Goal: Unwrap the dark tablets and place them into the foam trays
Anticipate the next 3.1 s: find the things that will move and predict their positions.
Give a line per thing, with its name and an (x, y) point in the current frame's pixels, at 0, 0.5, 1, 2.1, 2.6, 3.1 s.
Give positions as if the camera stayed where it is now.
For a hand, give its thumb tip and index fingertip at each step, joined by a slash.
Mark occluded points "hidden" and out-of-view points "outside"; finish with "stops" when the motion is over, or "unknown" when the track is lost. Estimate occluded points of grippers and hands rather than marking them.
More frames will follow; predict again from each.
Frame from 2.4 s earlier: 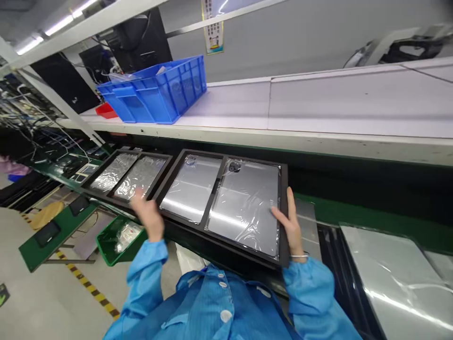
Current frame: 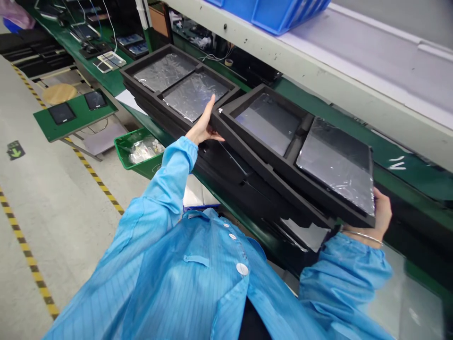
black foam tray with two gray tablets: (294, 151) (301, 156) (283, 137) (190, 86) (184, 79) (187, 75)
dark tablet in plastic wrap: (337, 164) (339, 167) (332, 155) (215, 93) (207, 90) (207, 88)
left hand: (212, 97)/(221, 111) (228, 132)/(227, 116) (191, 110)/(197, 92) (119, 56)/(119, 55) (120, 65)/(115, 66) (185, 148)/(181, 145)

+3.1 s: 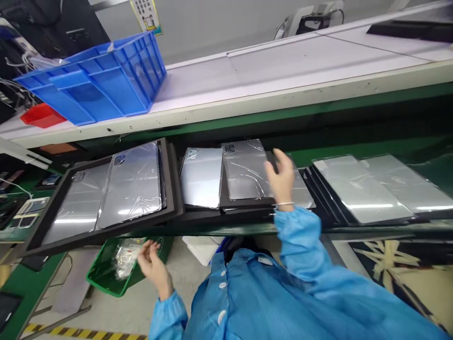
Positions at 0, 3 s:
left hand: (152, 245)/(148, 244) (42, 245)/(24, 255)
right hand: (263, 162)/(271, 150) (166, 172)/(168, 160)

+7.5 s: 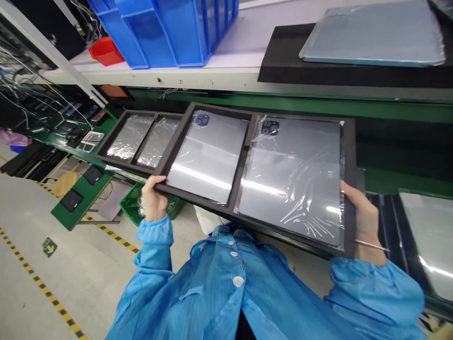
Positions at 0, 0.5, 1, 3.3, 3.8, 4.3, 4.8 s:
black foam tray with two gray tablets: (248, 170) (149, 138) (151, 139) (151, 143) (210, 151) (265, 171) (247, 167)
dark tablet in plastic wrap: (294, 175) (172, 135) (172, 138) (172, 141) (252, 150) (312, 171) (253, 27)
left hand: (162, 177)/(159, 178) (89, 156)/(87, 156) (177, 198)/(174, 197) unknown
right hand: (334, 181)/(332, 186) (197, 134)/(200, 135) (295, 173)/(308, 167) (194, 135)/(200, 129) unknown

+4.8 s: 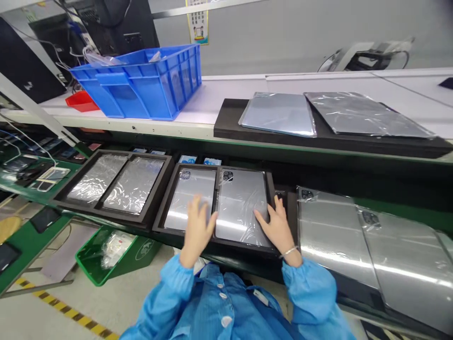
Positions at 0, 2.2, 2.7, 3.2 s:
black foam tray topped with two wrapped dark tablets: (365, 247) (385, 253) (342, 235) (298, 218)
left hand: (210, 214)/(206, 204) (327, 240)/(293, 211) unknown
right hand: (260, 208)/(264, 200) outside unknown

